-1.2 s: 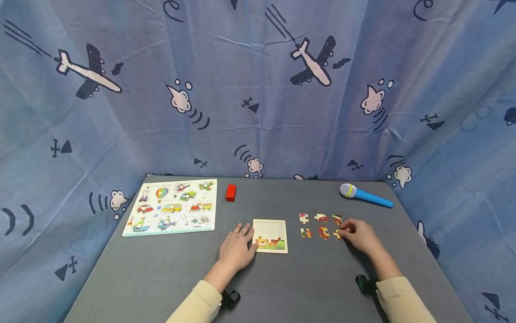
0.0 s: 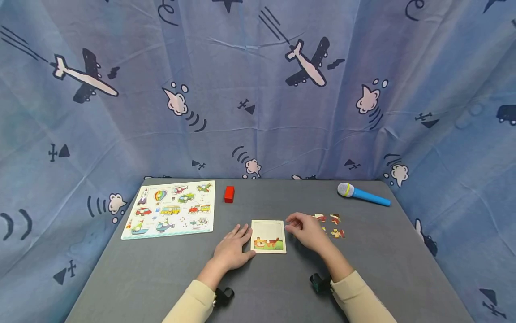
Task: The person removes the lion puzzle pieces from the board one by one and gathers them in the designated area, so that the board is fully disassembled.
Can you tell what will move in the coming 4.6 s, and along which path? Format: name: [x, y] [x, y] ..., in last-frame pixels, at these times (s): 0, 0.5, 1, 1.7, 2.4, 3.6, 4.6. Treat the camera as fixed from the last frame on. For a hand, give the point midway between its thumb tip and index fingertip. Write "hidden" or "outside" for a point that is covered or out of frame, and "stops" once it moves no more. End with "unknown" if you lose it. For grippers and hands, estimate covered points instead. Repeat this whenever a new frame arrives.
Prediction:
orange and green corner puzzle piece: [260, 243] [260, 243] [259, 243] [263, 240] [300, 244] [305, 250] [305, 250]
right hand: [294, 224] [274, 236] [268, 241] [271, 235] [307, 237] [306, 231] [274, 238]

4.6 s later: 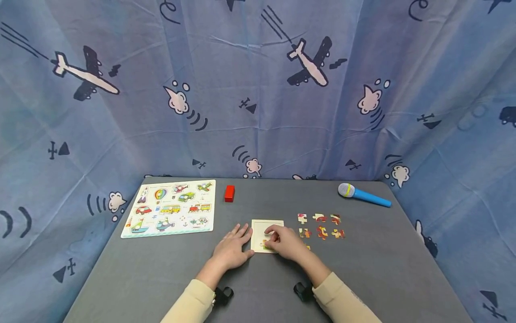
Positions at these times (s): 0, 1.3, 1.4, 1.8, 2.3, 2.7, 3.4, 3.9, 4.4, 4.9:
green and yellow edge puzzle piece: [265, 244] [271, 244] [276, 243] [293, 241] [315, 246] [323, 250] [328, 250] stops
right hand: [274, 238] [279, 241] [284, 239] [301, 237] [324, 241] [332, 246] [338, 237] [309, 227] [287, 232] [282, 241]

